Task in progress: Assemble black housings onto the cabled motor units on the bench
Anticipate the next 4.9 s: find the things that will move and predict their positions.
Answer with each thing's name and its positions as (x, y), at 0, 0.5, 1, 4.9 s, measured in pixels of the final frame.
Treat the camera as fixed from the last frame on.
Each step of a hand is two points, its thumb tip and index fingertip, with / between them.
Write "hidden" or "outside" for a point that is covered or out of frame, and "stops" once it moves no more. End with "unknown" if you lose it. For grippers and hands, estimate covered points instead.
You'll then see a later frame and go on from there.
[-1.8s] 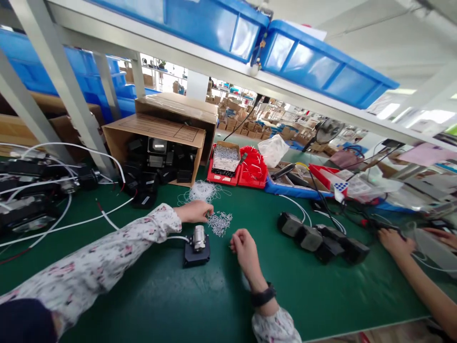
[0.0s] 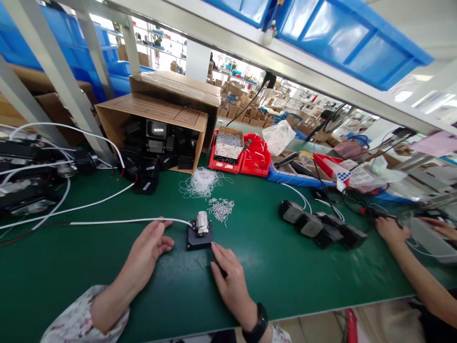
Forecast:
black motor unit with metal valve and white cable: (200, 232) (201, 233) (271, 244) (258, 233)
left hand: (169, 225)/(168, 219) (214, 198)/(217, 195) (246, 232)/(253, 218) unknown
right hand: (216, 261)/(209, 246) (199, 253)/(204, 221) (266, 255)/(279, 238) (176, 272)/(172, 274)

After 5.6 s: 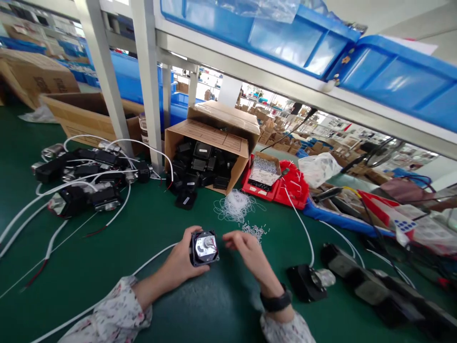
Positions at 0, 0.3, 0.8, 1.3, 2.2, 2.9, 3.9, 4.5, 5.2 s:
black motor unit with metal valve and white cable: (205, 248) (204, 243) (203, 240) (204, 239) (218, 253) stops
thin translucent sealing ring: hidden hidden (232, 196) (243, 245) (248, 258) (226, 261) (214, 251) stops
left hand: (206, 266)/(203, 228) (204, 263)/(203, 229) (204, 257)/(201, 226) (206, 255)/(202, 226) (219, 281)/(220, 237) (218, 280)/(218, 236) (216, 276)/(205, 227) (215, 274)/(205, 227) (214, 273)/(207, 239)
right hand: (228, 233)/(223, 232) (216, 211)/(218, 211) (233, 180)/(235, 182) (241, 232)/(247, 233) (258, 256)/(257, 261) (226, 244)/(226, 247) (214, 234)/(212, 237) (218, 232)/(211, 232) (212, 233)/(212, 237)

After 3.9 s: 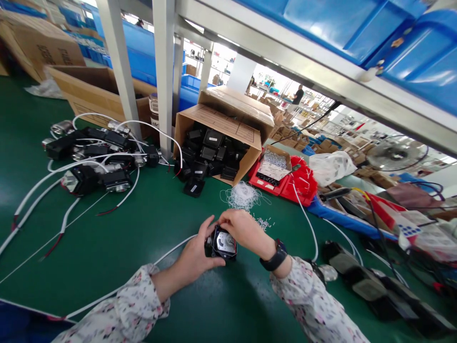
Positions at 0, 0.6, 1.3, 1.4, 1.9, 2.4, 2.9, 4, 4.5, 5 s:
left hand: (223, 264)/(214, 217) (222, 262)/(214, 217) (222, 262)/(216, 229) (222, 261)/(216, 226) (221, 261)/(221, 233) (221, 259)/(222, 226) (222, 261)/(223, 225) (224, 264)/(220, 224) (219, 259)/(223, 226) (221, 227)/(225, 223)
right hand: (223, 225)/(221, 227) (227, 224)/(220, 223) (221, 223)/(220, 227) (220, 223)/(222, 227) (224, 226)/(226, 229) (226, 225)/(229, 228) (242, 259)/(239, 262) (239, 226)/(233, 223) (235, 231)/(228, 232) (239, 239)/(236, 230)

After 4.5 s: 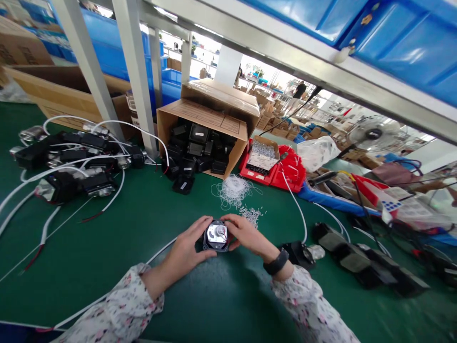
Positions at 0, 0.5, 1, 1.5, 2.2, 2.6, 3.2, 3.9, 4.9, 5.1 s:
black plastic housing cover: (183, 184) (183, 184) (183, 184) (183, 184) (183, 184) (183, 184) (183, 184) (183, 184) (237, 248) (252, 266)
left hand: (210, 252)/(212, 220) (209, 221)/(214, 216) (206, 239)/(210, 212) (207, 244)/(210, 212) (206, 246)/(211, 214) (209, 227)/(215, 219) (204, 246)/(212, 215) (202, 242)/(212, 213) (205, 251)/(207, 210) (206, 247)/(208, 208)
right hand: (224, 223)/(218, 224) (228, 230)/(226, 222) (226, 246)/(229, 219) (219, 252)/(228, 220) (219, 254)/(228, 221) (212, 256)/(228, 222) (213, 255)/(228, 222) (218, 253)/(226, 221) unknown

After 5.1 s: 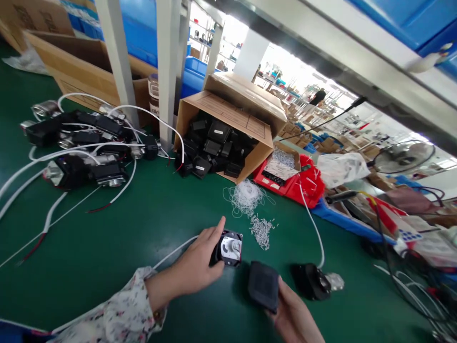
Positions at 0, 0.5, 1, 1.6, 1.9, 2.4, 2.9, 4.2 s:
black motor unit with metal valve and white cable: (229, 248) (233, 251) (224, 253) (232, 277) (231, 278) (228, 280) (243, 288) (257, 295)
black plastic housing cover: (263, 285) (256, 293) (233, 252) (227, 266) (222, 275) (221, 278) (236, 301) (252, 309)
left hand: (220, 261)/(225, 218) (229, 271)/(228, 224) (234, 275)/(226, 221) (233, 251)/(235, 240) (219, 281)/(218, 253) (214, 293)/(214, 255) (229, 297)/(237, 262) (248, 233)/(250, 237)
right hand: (278, 273)/(269, 272) (248, 308)/(258, 268) (225, 271)/(238, 226) (223, 282)/(227, 260) (209, 297)/(222, 265) (211, 300)/(222, 267) (261, 295)/(259, 277) (268, 267)/(266, 260)

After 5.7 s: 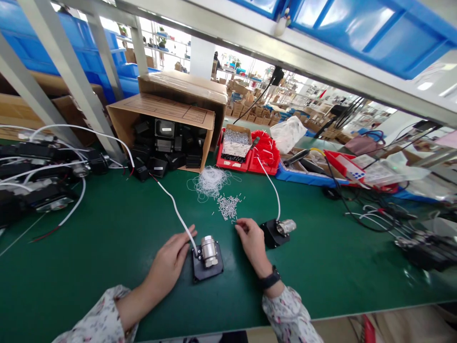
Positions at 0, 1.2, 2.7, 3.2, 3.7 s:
black motor unit with metal valve and white cable: (50, 198) (50, 198) (50, 198) (52, 197) (166, 258)
left hand: (188, 241)/(197, 231) (194, 286)/(198, 291) (151, 232)/(157, 207) (37, 197)/(60, 188) (142, 285)/(162, 231)
right hand: (236, 226)/(234, 224) (230, 268)/(232, 264) unknown

